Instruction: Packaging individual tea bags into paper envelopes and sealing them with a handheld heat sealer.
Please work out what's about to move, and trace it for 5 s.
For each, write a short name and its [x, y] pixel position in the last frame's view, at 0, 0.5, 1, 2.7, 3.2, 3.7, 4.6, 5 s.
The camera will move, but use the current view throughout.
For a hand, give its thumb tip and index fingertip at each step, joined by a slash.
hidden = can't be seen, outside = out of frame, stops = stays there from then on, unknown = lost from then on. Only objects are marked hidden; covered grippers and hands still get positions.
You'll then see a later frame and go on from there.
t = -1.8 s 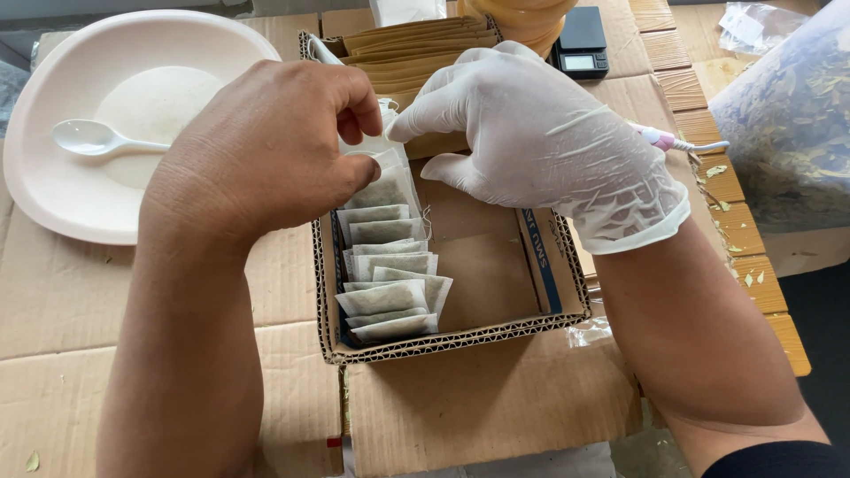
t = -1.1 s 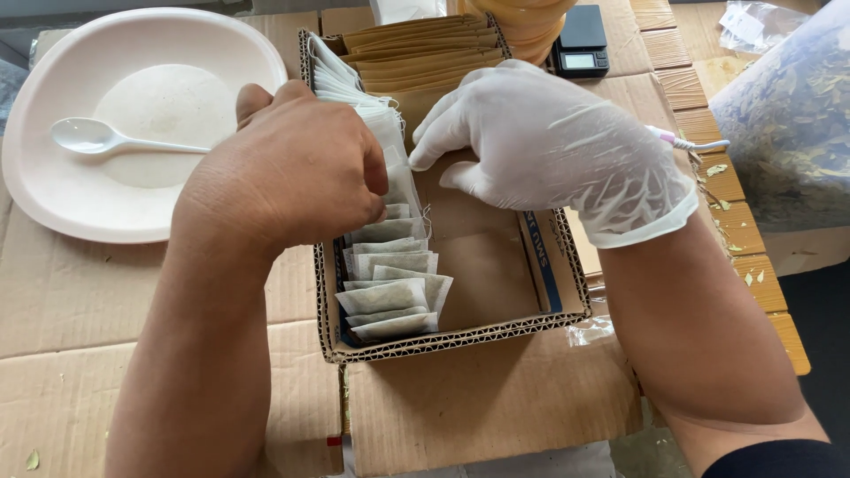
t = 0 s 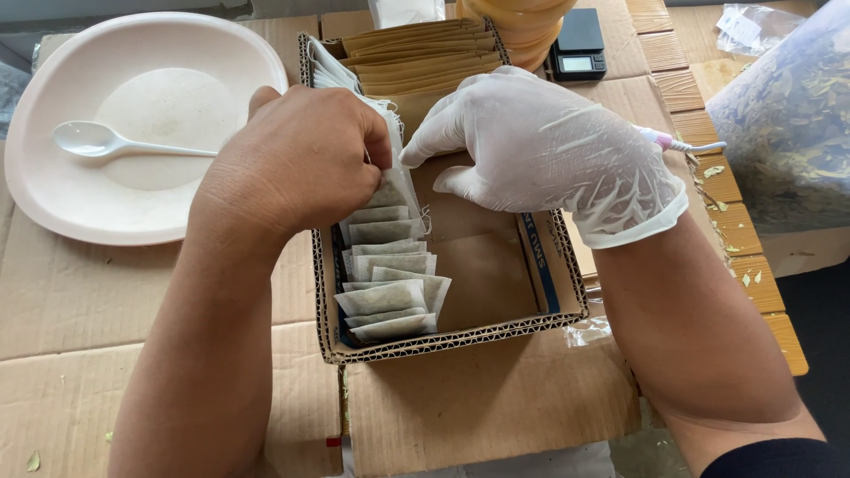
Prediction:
white filled tea bag: [386, 175] [386, 162] [380, 99] [518, 110] [501, 130] [503, 162] [451, 131] [441, 108]
pink handheld heat sealer: [655, 137] [655, 137] [655, 137] [553, 142] [561, 108] [528, 74] [521, 18] [491, 42]
left hand: [339, 169]/[378, 181] [346, 154]/[372, 145] [322, 50]/[318, 60] [494, 93]/[490, 85] [481, 113]/[479, 102] [477, 145]/[468, 141] [434, 107]/[409, 99] [422, 112]/[404, 90]
right hand: [449, 180]/[396, 173] [450, 181]/[420, 191] [427, 117]/[429, 97] [536, 145]/[554, 141] [524, 59]/[567, 74] outside/[508, 11] [528, 72]/[585, 44] [435, 69]/[568, 57]

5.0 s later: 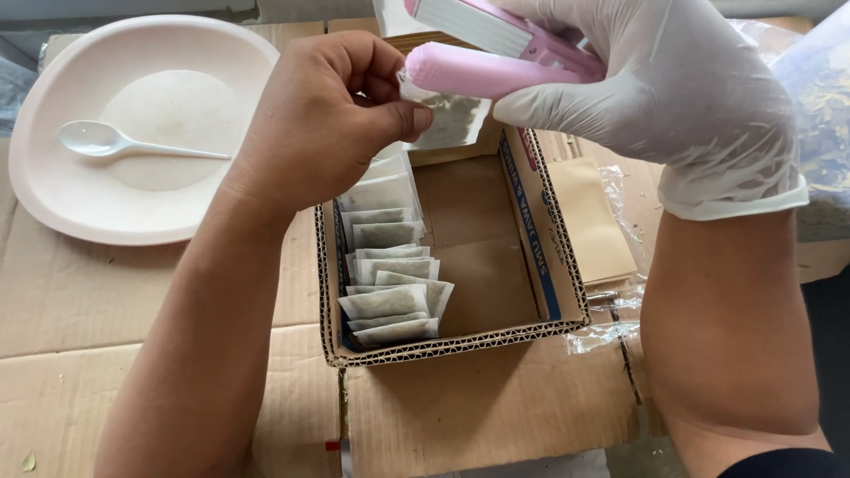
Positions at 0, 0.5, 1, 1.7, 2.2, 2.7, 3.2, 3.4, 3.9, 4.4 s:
white filled tea bag: [449, 117] [451, 126] [452, 127] [447, 127] [449, 133] [447, 131] [447, 133] [449, 133] [447, 133] [459, 141]
pink handheld heat sealer: [502, 56] [502, 82] [521, 70] [516, 74] [484, 92] [481, 88] [481, 90] [483, 92] [481, 92] [490, 95]
left hand: [430, 120]/[413, 98] [427, 123]/[404, 69] [438, 128]/[402, 92] [432, 113]/[401, 103] [421, 115]/[383, 75] [427, 119]/[388, 77] [423, 121]/[388, 77] [424, 122]/[388, 76] [424, 123]/[388, 78] [444, 142]/[416, 84]
right hand: [445, 80]/[576, 72] [543, 113]/[502, 86] [528, 111]/[509, 66] [517, 118]/[508, 68] [502, 114]/[469, 82] [480, 113]/[469, 91] [479, 116]/[467, 86] [502, 114]/[471, 87] [486, 115]/[471, 87] [500, 124]/[473, 90]

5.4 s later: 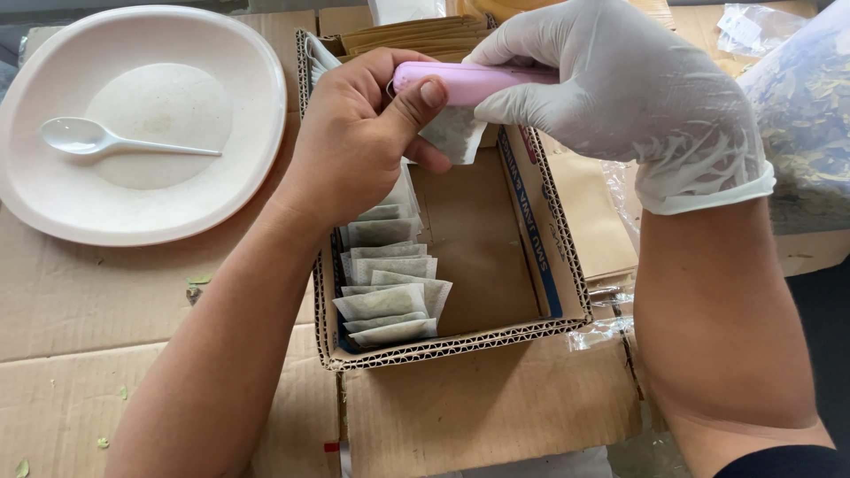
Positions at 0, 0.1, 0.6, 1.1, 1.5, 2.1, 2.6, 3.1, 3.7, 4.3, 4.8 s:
pink handheld heat sealer: [478, 84] [473, 91] [461, 80] [463, 85] [463, 81] [460, 74] stops
left hand: [444, 82]/[447, 81] [449, 93]/[450, 82] [441, 81]/[447, 89] [449, 94]/[449, 98] [452, 89]/[453, 91] [444, 79]/[449, 85] [442, 76]/[453, 79] [439, 75]/[451, 78] [439, 73]/[451, 85] stops
right hand: [493, 102]/[462, 94] [454, 93]/[459, 113] [435, 82]/[454, 110] [437, 88]/[461, 118] [439, 84]/[463, 112] [432, 78]/[451, 99] [436, 75]/[457, 105] [434, 72]/[461, 105] [435, 70]/[468, 106] [449, 71]/[464, 97] [447, 71]/[455, 91]

